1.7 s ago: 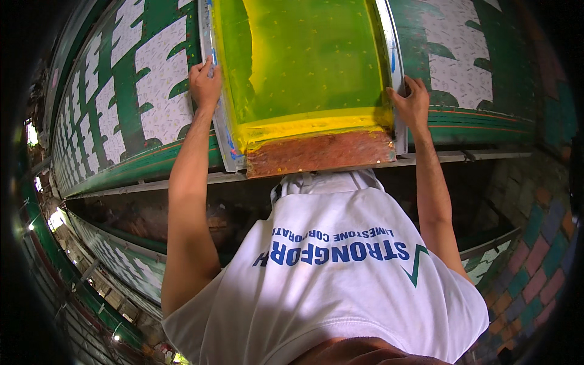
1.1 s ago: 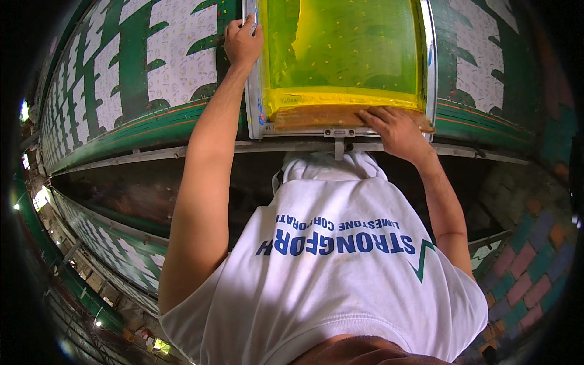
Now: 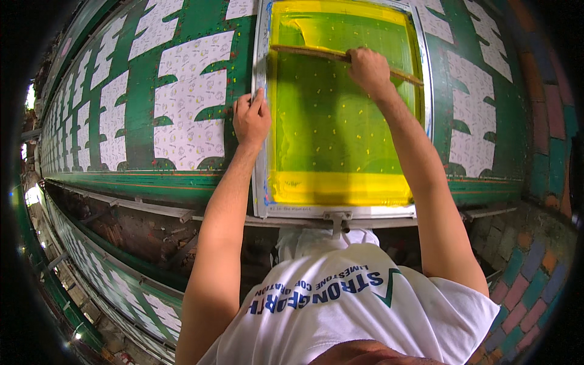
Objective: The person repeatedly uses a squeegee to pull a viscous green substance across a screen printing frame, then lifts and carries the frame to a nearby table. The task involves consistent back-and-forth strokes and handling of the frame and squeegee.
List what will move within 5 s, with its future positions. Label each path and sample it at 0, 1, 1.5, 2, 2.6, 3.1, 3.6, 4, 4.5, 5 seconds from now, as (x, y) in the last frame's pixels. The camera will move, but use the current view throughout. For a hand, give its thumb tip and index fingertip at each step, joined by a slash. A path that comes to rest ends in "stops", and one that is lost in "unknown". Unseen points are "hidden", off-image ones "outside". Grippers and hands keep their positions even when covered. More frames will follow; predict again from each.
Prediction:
yellow-green screen printing frame: (341, 102) (342, 112) (345, 112) (346, 116) (340, 106) (350, 103) (357, 102) (424, 102) (465, 128) (462, 135)
wooden squeegee: (349, 59) (353, 28) (349, 163) (350, 189) (339, 206) (346, 211) stops
left hand: (263, 103)/(263, 91) (257, 104)/(261, 91) (264, 95)/(264, 85) (269, 95)/(264, 82) (262, 98)/(259, 86) (255, 99)/(252, 88) (250, 101)/(247, 88) (317, 79)/(315, 65) (411, 103)/(411, 91) (408, 107)/(407, 96)
right hand: (355, 65)/(354, 59) (342, 27)/(343, 22) (360, 172)/(358, 166) (366, 198)/(357, 185) (379, 216)/(378, 195) (411, 164)/(424, 154) (420, 167)/(434, 156) (468, 161)/(476, 152) (491, 169)/(496, 163) (489, 169)/(493, 161)

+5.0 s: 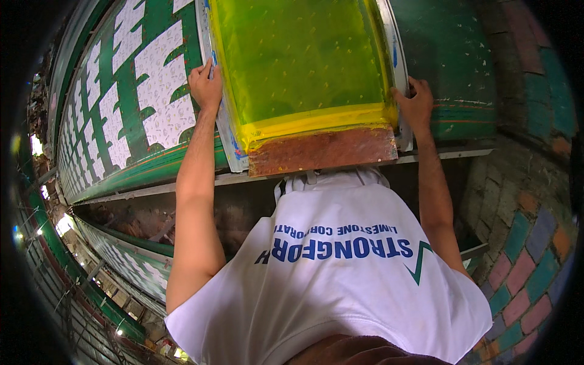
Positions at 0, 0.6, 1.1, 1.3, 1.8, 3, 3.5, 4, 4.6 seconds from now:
yellow-green screen printing frame: (303, 59) (307, 66) (305, 60) (307, 59) (305, 61) (296, 44) (293, 45) (289, 43) (300, 62)
wooden squeegee: (322, 151) (326, 150) (335, 125) (337, 114) (336, 141) outside outside outside (290, 47)
left hand: (217, 68)/(211, 59) (225, 65)/(218, 56) (230, 60)/(224, 51) (231, 59)/(224, 50) (229, 59)/(225, 50) (216, 75)/(222, 57) (218, 77)/(221, 60) (217, 77)/(220, 61) (210, 71)/(209, 61)
right hand: (395, 90)/(407, 78) (343, 166)/(322, 150) (341, 129)/(329, 116) (336, 122)/(330, 111) (339, 148)/(318, 131) outside outside outside (291, 43)/(278, 45)

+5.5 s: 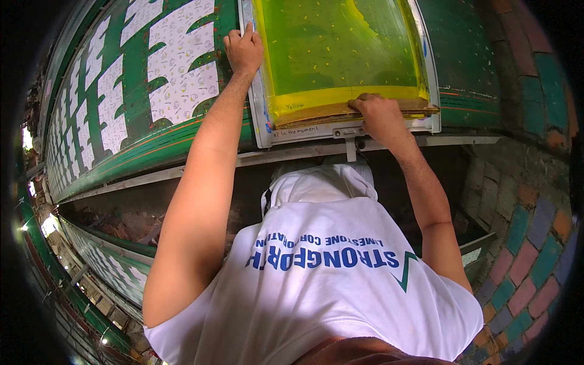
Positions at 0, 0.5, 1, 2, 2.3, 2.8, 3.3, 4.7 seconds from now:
yellow-green screen printing frame: (338, 46) (337, 40) (333, 30) (330, 27) (329, 34) (335, 43) (336, 38) (336, 28)
wooden squeegee: (356, 111) (357, 98) outside outside outside (364, 64) (356, 114) (354, 67)
left hand: (256, 34)/(252, 24) (255, 37)/(253, 27) (249, 45)/(248, 31) (247, 52)/(247, 37) (248, 47)/(249, 33) (252, 37)/(251, 26) stops
right hand: (367, 118)/(356, 106) (371, 102)/(354, 93) outside outside outside (366, 68)/(363, 63) (357, 113)/(353, 108) (369, 72)/(353, 62)

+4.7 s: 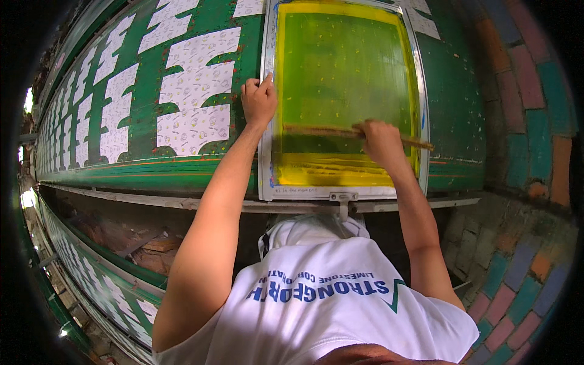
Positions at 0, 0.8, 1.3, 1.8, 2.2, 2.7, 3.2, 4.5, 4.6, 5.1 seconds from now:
yellow-green screen printing frame: (347, 91) (342, 95) (343, 111) (343, 112) (345, 106) (346, 97) (341, 90) (341, 92) (340, 100) (343, 113)
wooden squeegee: (358, 134) (347, 15) (335, 93) (341, 156) (346, 178) (348, 161) (346, 26) (350, 33) (353, 51) (360, 143)
left hand: (270, 86)/(272, 76) (267, 93)/(268, 81) (255, 89)/(263, 78) (258, 87)/(262, 76) (259, 87)/(264, 73) (257, 93)/(262, 78) (254, 99)/(261, 82) (252, 101)/(260, 84) (253, 97)/(261, 81) (261, 88)/(266, 74)
right hand: (370, 141)/(357, 129) (342, 10)/(342, 8) (347, 90)/(332, 86) (349, 159)/(339, 152) (352, 182)/(347, 173) (359, 162)/(351, 155) (347, 27)/(347, 28) (352, 31)/(351, 31) (354, 51)/(354, 51) (366, 149)/(362, 139)

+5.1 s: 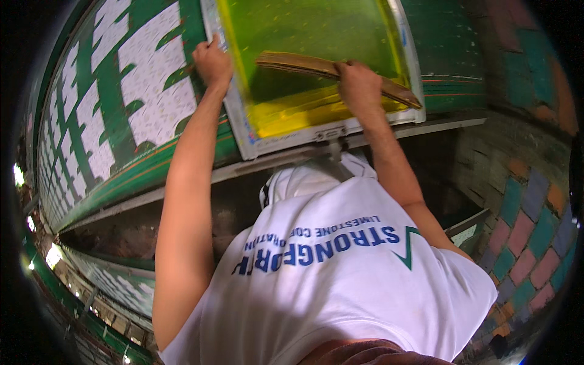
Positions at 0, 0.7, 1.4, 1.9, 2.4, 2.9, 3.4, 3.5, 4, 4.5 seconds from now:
yellow-green screen printing frame: (312, 47) (311, 40) (307, 30) (316, 30) (337, 13) (474, 23) (485, 40) (479, 38) (457, 44) (439, 28)
wooden squeegee: (339, 74) (336, 109) (472, 105) stops
left hand: (217, 49)/(218, 34) (219, 46)/(218, 32) (220, 44)/(213, 37) (225, 48)/(214, 39) (230, 29)/(220, 21) outside (446, 25)/(426, 10) (438, 39)/(416, 27) (408, 149)/(387, 166) (425, 181)/(410, 207)
right hand: (345, 79)/(338, 68) (338, 117)/(332, 108) (399, 117)/(397, 94) (421, 89)/(414, 90) (451, 83)/(435, 88) (521, 82)/(509, 82) (522, 76)/(508, 70) (517, 71)/(501, 65) (492, 37)/(482, 30) outside

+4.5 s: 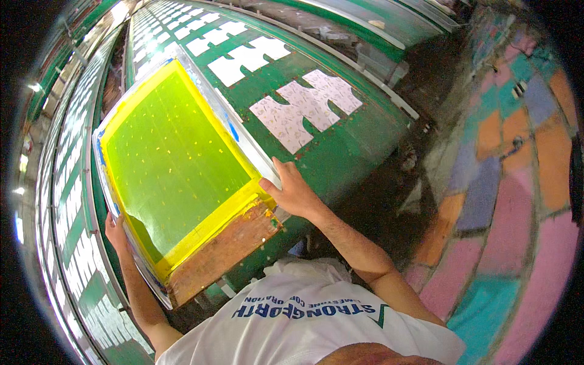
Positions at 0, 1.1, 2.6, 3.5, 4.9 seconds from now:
yellow-green screen printing frame: (181, 173) (284, 130) (354, 3) outside outside
left hand: (119, 214)/(109, 211) (247, 238)/(229, 249) outside outside outside
right hand: (262, 182)/(276, 159) (357, 102)/(346, 91) (411, 23)/(407, 23) outside outside

